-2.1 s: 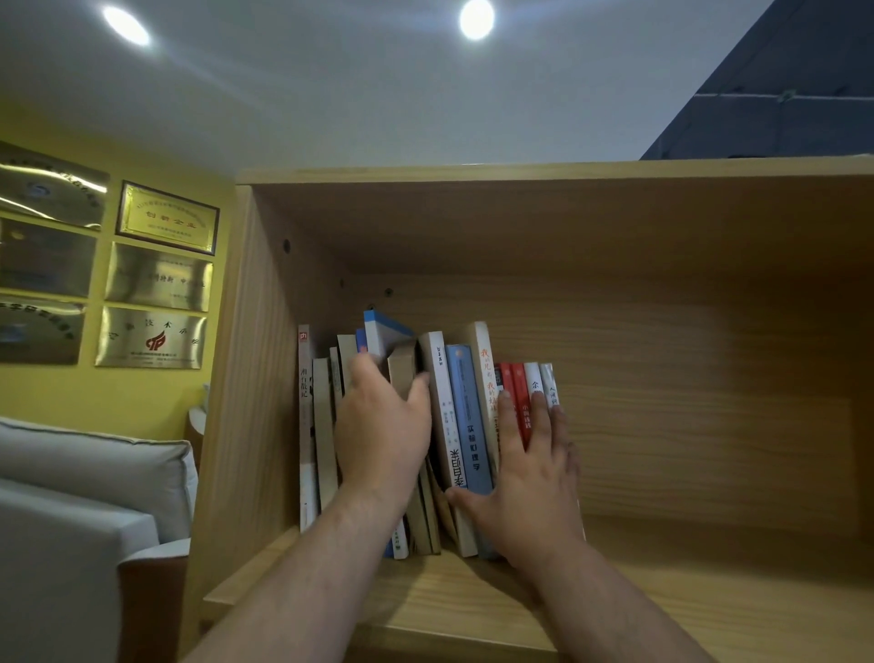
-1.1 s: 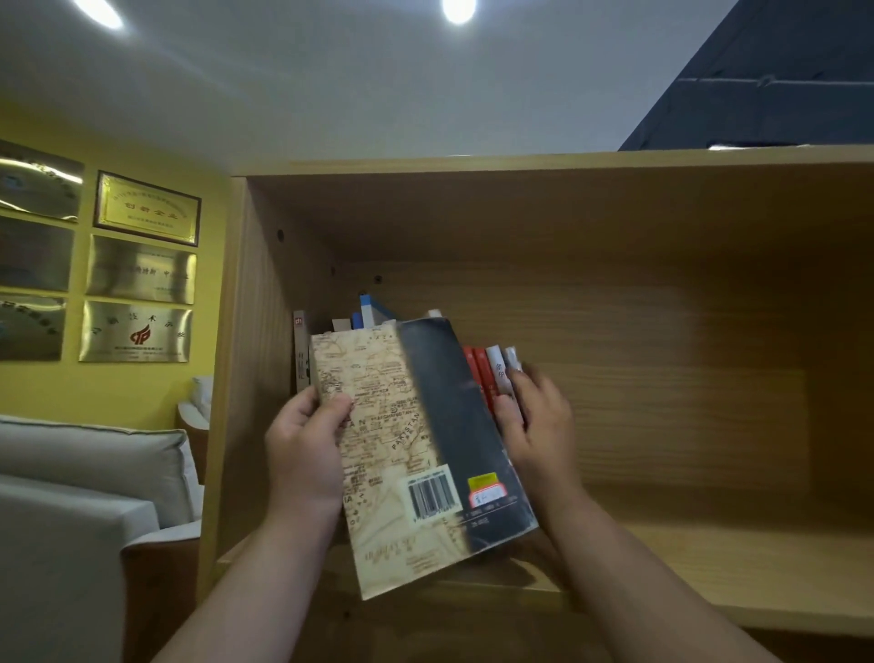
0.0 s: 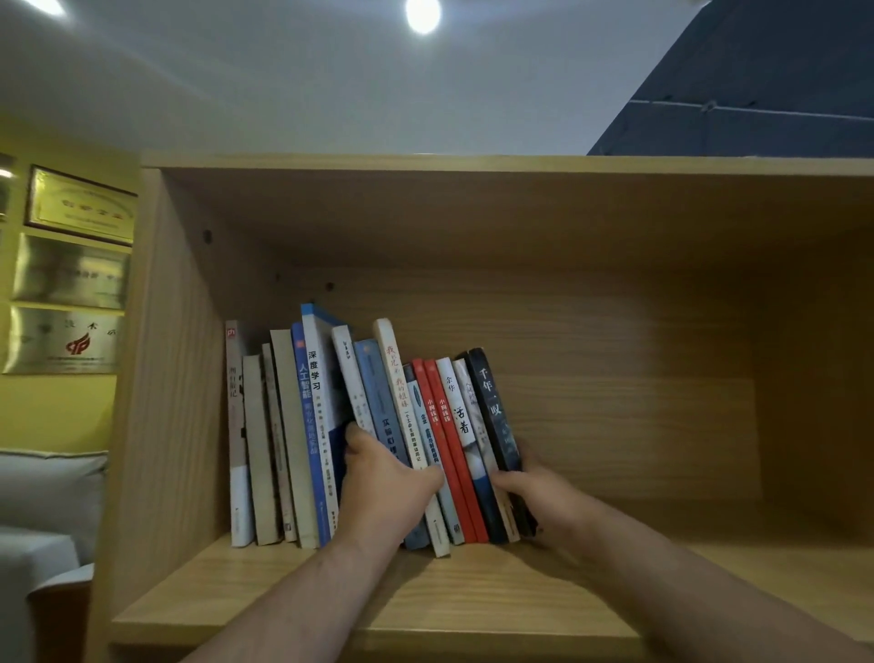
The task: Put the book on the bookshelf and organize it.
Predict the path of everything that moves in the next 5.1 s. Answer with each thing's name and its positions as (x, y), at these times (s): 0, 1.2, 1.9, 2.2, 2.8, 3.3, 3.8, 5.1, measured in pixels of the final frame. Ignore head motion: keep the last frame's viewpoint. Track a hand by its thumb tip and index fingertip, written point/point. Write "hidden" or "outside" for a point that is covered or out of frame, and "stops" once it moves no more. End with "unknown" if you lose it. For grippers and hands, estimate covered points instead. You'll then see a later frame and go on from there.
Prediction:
black and beige paperback: (500, 440) (466, 448) stops
thick black book with white spine: (294, 437) (294, 437) (291, 446) (283, 449) (253, 457) (200, 489) (436, 507) (499, 441)
left hand: (438, 466)/(374, 422) (291, 344)/(293, 323) (296, 343)/(282, 315) (313, 415)/(285, 399) (265, 436)/(239, 425) (131, 467)/(128, 451) (368, 445)/(386, 461) (411, 458)/(323, 379)
right hand: (482, 469)/(482, 437) (327, 461)/(415, 369) (329, 465)/(416, 371) (333, 463)/(412, 370) (337, 466)/(411, 377) (360, 459)/(386, 397) (496, 480)/(492, 417) (474, 471)/(489, 486)

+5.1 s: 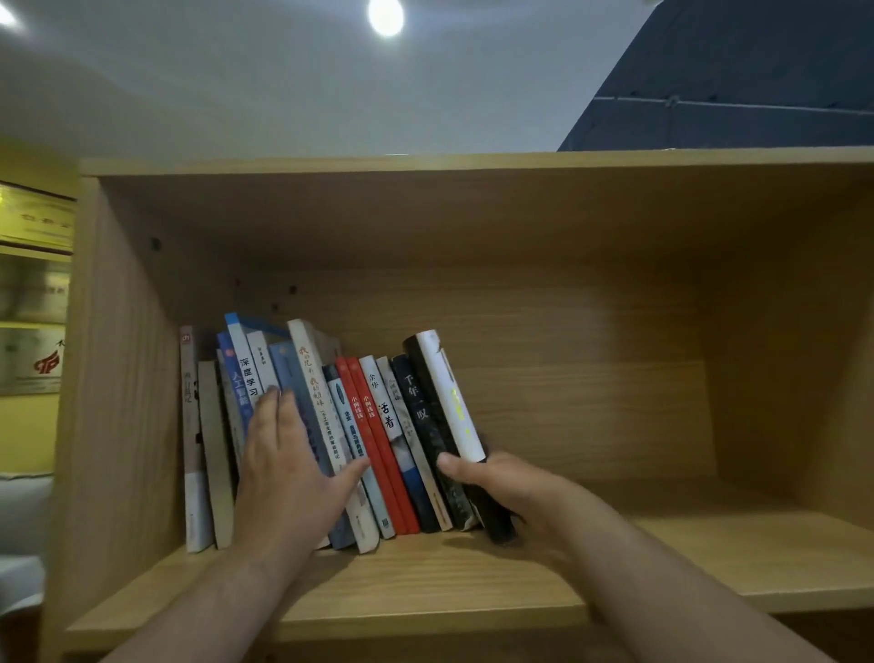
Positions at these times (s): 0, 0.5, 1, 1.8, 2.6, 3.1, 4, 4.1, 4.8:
thick black book with white spine: (457, 431) (452, 428) (443, 429) (442, 426) (443, 428) (400, 424) hidden hidden (409, 427)
brown twig-patterned book: (214, 451) (214, 451) (214, 451) (218, 437) (198, 465) (230, 447) (431, 422) (438, 437) (484, 417)
left hand: (370, 452)/(280, 379) (369, 445)/(311, 376) (262, 426)/(246, 402) (240, 467)/(233, 456) (168, 469)/(159, 430) (190, 444)/(187, 405) (396, 401)/(403, 383) (378, 373)/(424, 383) (376, 373)/(415, 377)
right hand: (432, 460)/(451, 475) (432, 471)/(439, 443) (430, 437)/(443, 424) (418, 475)/(437, 426) (428, 456)/(437, 454) (389, 440)/(381, 480) (459, 391)/(431, 409) (458, 409)/(435, 416) (486, 405)/(486, 391)

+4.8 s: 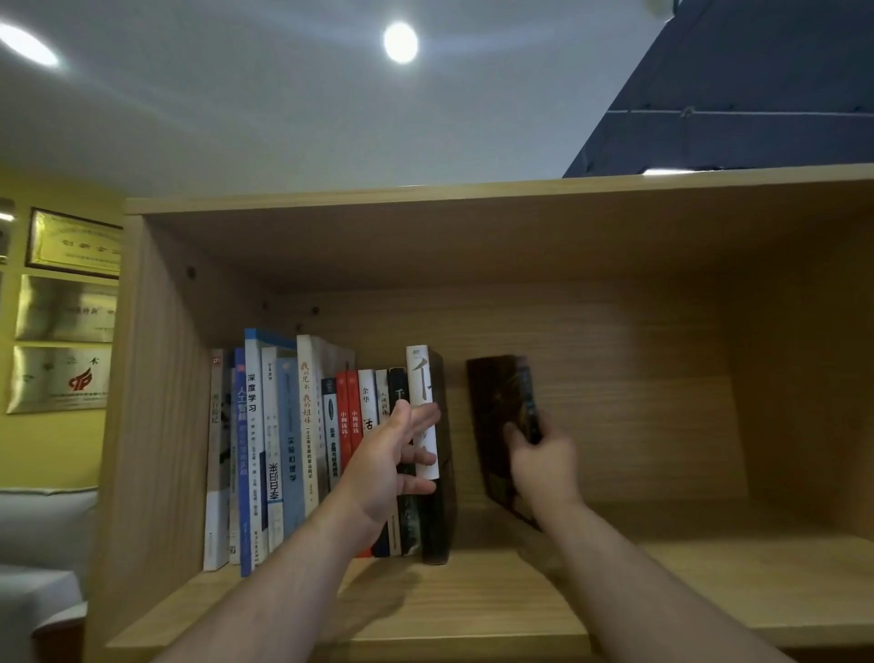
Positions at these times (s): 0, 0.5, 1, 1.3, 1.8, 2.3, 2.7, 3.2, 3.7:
brown twig-patterned book: (505, 437) (461, 462) (448, 461) (454, 458) (459, 454) (457, 455) (457, 459) (457, 459) (457, 449)
left hand: (399, 395)/(436, 398) (303, 503)/(250, 459) (288, 486)/(277, 477) (296, 486)/(287, 477) (290, 486)/(273, 462) (325, 512)/(274, 431) (375, 552)/(387, 464) (385, 538)/(399, 481) (380, 533)/(389, 489)
right hand: (507, 425)/(507, 410) (446, 468)/(459, 423) (409, 511)/(422, 423) (413, 505)/(430, 432) (413, 508)/(441, 452) (412, 515)/(444, 446) (420, 506)/(440, 443) (427, 503)/(442, 448) (447, 471)/(451, 453)

